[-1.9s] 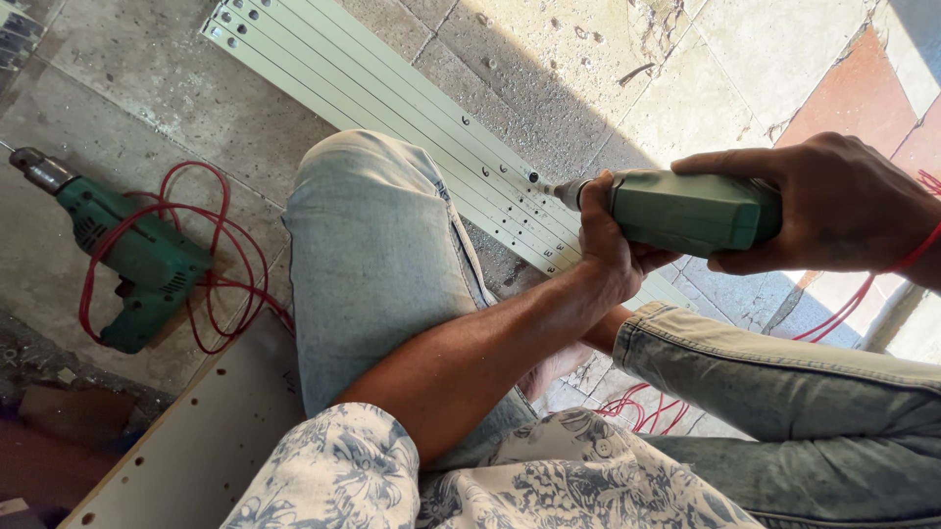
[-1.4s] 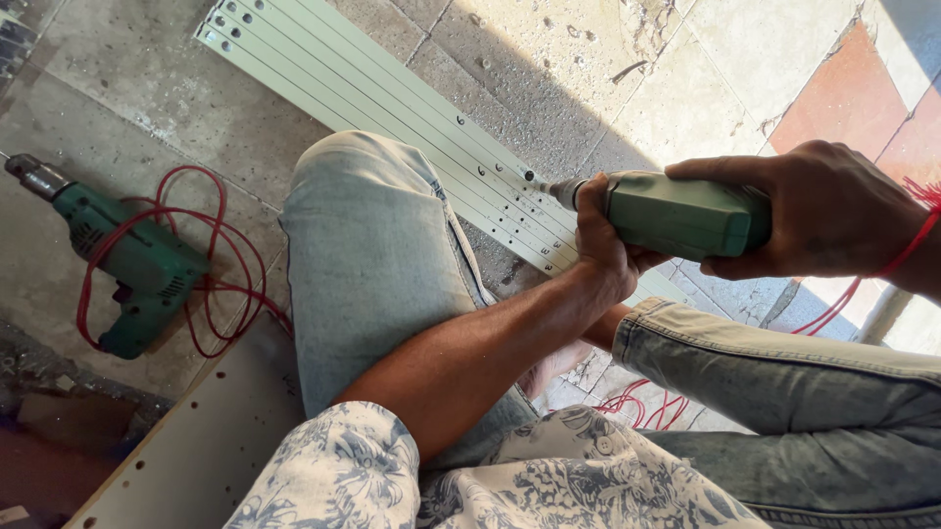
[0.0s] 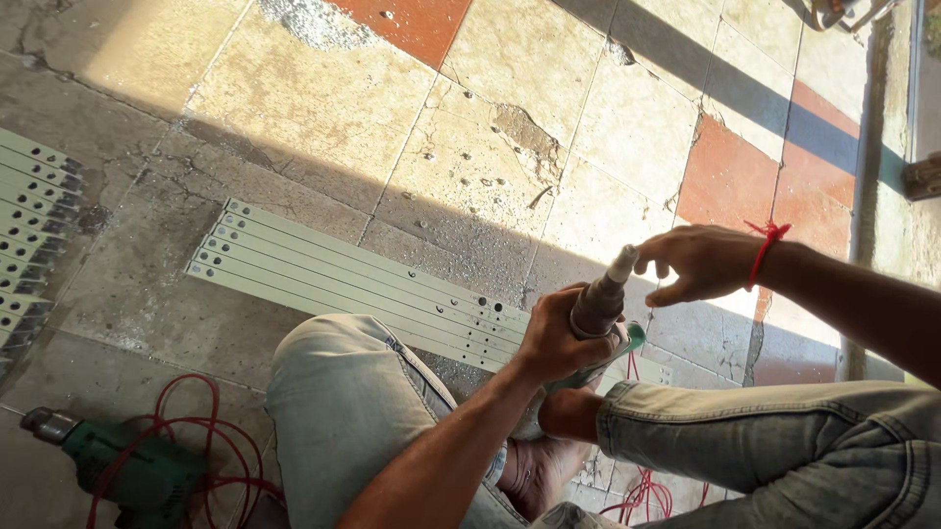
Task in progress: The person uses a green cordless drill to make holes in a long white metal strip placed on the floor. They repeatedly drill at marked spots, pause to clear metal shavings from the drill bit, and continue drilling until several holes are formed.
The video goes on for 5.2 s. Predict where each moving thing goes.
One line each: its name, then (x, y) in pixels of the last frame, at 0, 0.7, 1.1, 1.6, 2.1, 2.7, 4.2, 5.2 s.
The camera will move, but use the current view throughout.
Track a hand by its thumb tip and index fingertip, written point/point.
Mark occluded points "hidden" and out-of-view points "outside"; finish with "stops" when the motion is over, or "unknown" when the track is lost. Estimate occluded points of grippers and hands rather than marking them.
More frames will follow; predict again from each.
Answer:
green power drill with step bit: (588, 338) (552, 338) (538, 339) (547, 336) (564, 342) (567, 337) (575, 339) (565, 332)
thin metal nail: (540, 195) (540, 195) (526, 187) (547, 183) (595, 172) hidden (652, 243) hidden
left hand: (611, 340)/(615, 311) (575, 327)/(567, 316) (549, 330)/(540, 323) (561, 332)/(553, 325) (585, 336)/(586, 319) (592, 328)/(591, 315) (596, 332)/(591, 319) (583, 324)/(577, 310)
right hand: (651, 305)/(617, 264) (558, 206)/(538, 195) (539, 223)/(541, 208) (530, 221)/(541, 207) (612, 209)/(591, 195) (631, 245)/(614, 241) (617, 251)/(609, 248) (600, 273)/(610, 265)

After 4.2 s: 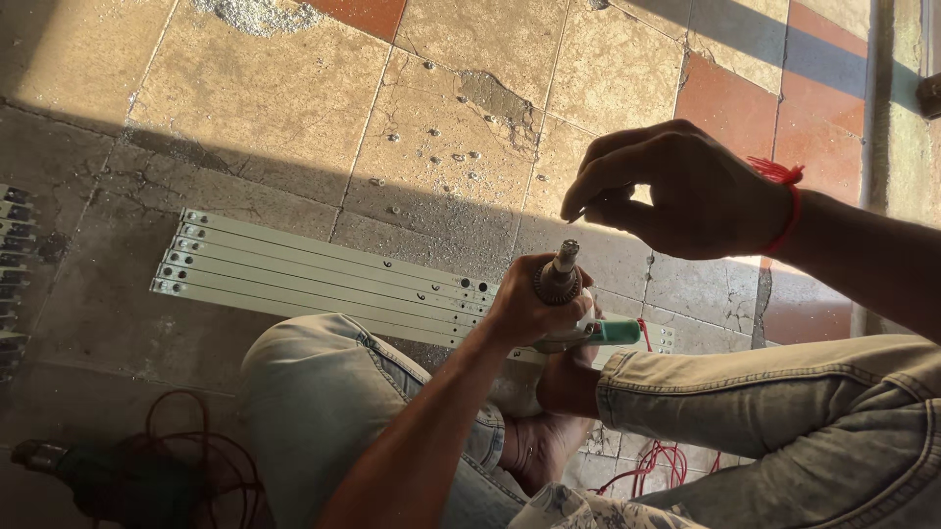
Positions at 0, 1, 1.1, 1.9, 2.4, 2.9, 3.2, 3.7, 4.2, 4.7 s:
thin metal nail: (578, 215) hidden hidden (573, 241) (578, 244) hidden hidden hidden (616, 176) (580, 216)
left hand: (586, 303)/(581, 289) (574, 294)/(567, 280) (573, 294)/(568, 283) (575, 302)/(573, 288) (574, 308)/(570, 299) (571, 316)/(566, 304) (571, 308)/(568, 295) (596, 288)/(573, 275) (585, 310)/(583, 285) (586, 309)/(583, 287)
right hand: (590, 217)/(580, 215) (579, 241)/(589, 233) (572, 241)/(583, 238) (584, 237)/(587, 237) (585, 235)/(596, 240) (579, 256)/(586, 258) (574, 256)/(584, 246) (591, 236)/(604, 225) (625, 180)/(612, 174) (597, 255)/(593, 239)

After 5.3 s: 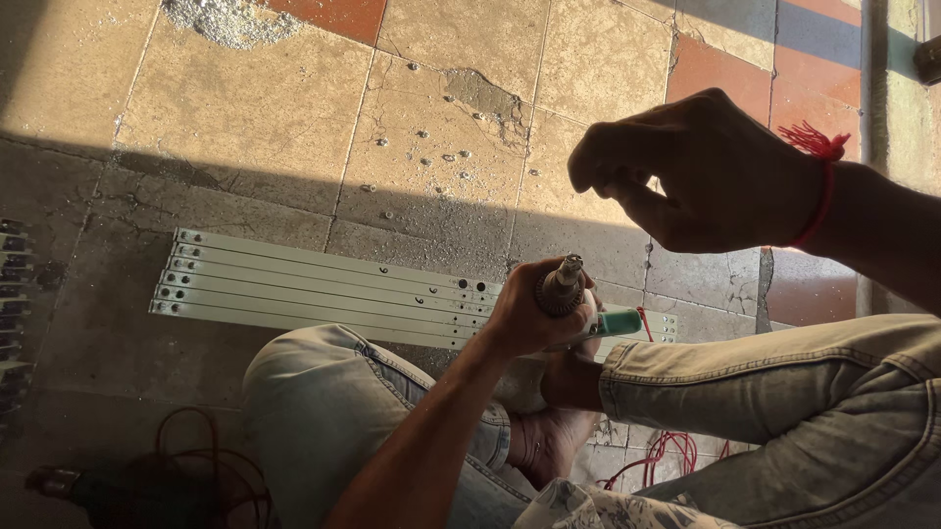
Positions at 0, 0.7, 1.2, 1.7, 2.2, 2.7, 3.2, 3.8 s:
right hand: (599, 191)/(585, 190) (601, 271)/(586, 261) (577, 250)/(582, 251) (599, 262)/(597, 255) (591, 256)/(613, 256) (589, 262)/(589, 262) (604, 251)/(609, 251) (604, 257)/(602, 260)

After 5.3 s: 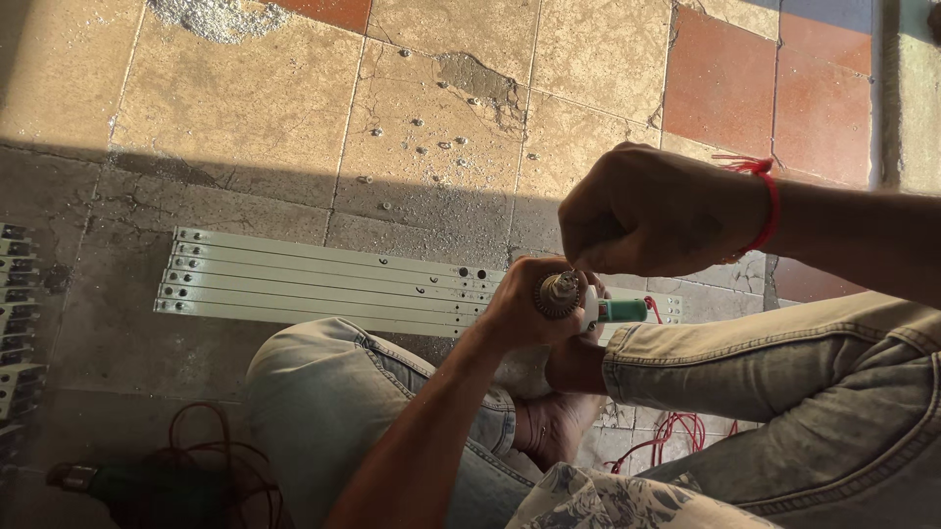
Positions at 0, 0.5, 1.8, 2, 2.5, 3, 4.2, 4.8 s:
green power drill with step bit: (568, 312) (567, 313) (572, 297) (578, 298) (581, 296) (586, 246) (612, 272) (610, 254)
thin metal nail: hidden hidden (563, 178) (575, 92) (488, 195) stops
left hand: (577, 314)/(579, 293) (578, 311)/(577, 285) (583, 300)/(591, 274) (590, 304)/(597, 276) (597, 299)/(596, 274) (510, 227)/(543, 220) (543, 257)/(591, 253) (542, 241)/(582, 260)
right hand: (598, 264)/(595, 266) (595, 268)/(611, 261) (583, 237)/(574, 208) (586, 181)/(565, 132) (604, 222)/(559, 182) (667, 295)/(579, 210) (664, 319)/(584, 239) (664, 298)/(594, 220)

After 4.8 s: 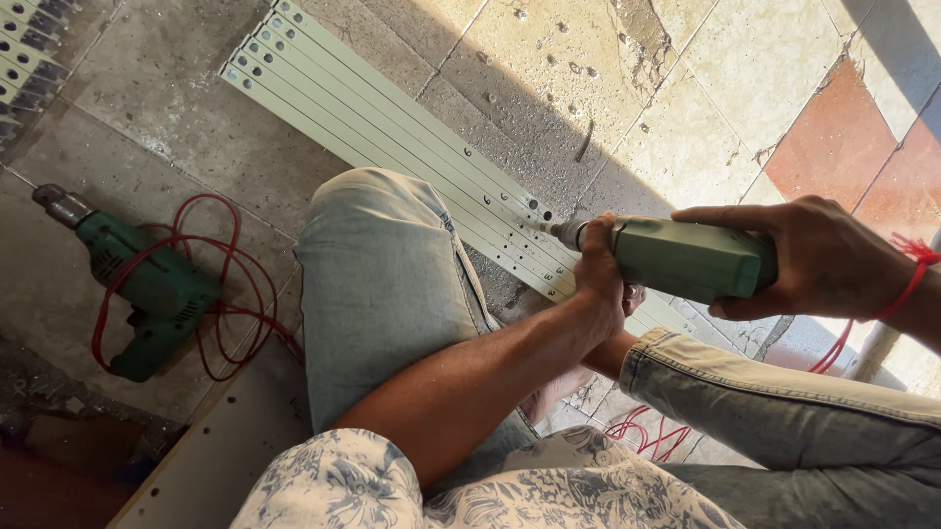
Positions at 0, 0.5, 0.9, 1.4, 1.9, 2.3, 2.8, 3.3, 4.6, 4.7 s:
green power drill with step bit: (669, 256) (654, 252) (652, 276) (676, 266) (674, 247) (646, 261) (649, 284) (671, 258) (682, 258) (696, 257)
left hand: (607, 212)/(632, 248) (587, 209)/(625, 246) (587, 229)/(626, 255) (608, 224)/(640, 256) (601, 213)/(636, 242) (571, 223)/(620, 242) (582, 238)/(621, 253) (595, 222)/(632, 250) (602, 222)/(640, 245) (613, 222)/(650, 241)
right hand: (705, 318)/(677, 218) (695, 313)/(659, 216) (696, 347)/(652, 238) (725, 329)/(680, 227) (735, 305)/(673, 207) (703, 317)/(640, 220) (711, 348)/(646, 246) (732, 319)/(668, 223) (746, 323)/(674, 221) (775, 323)/(693, 216)

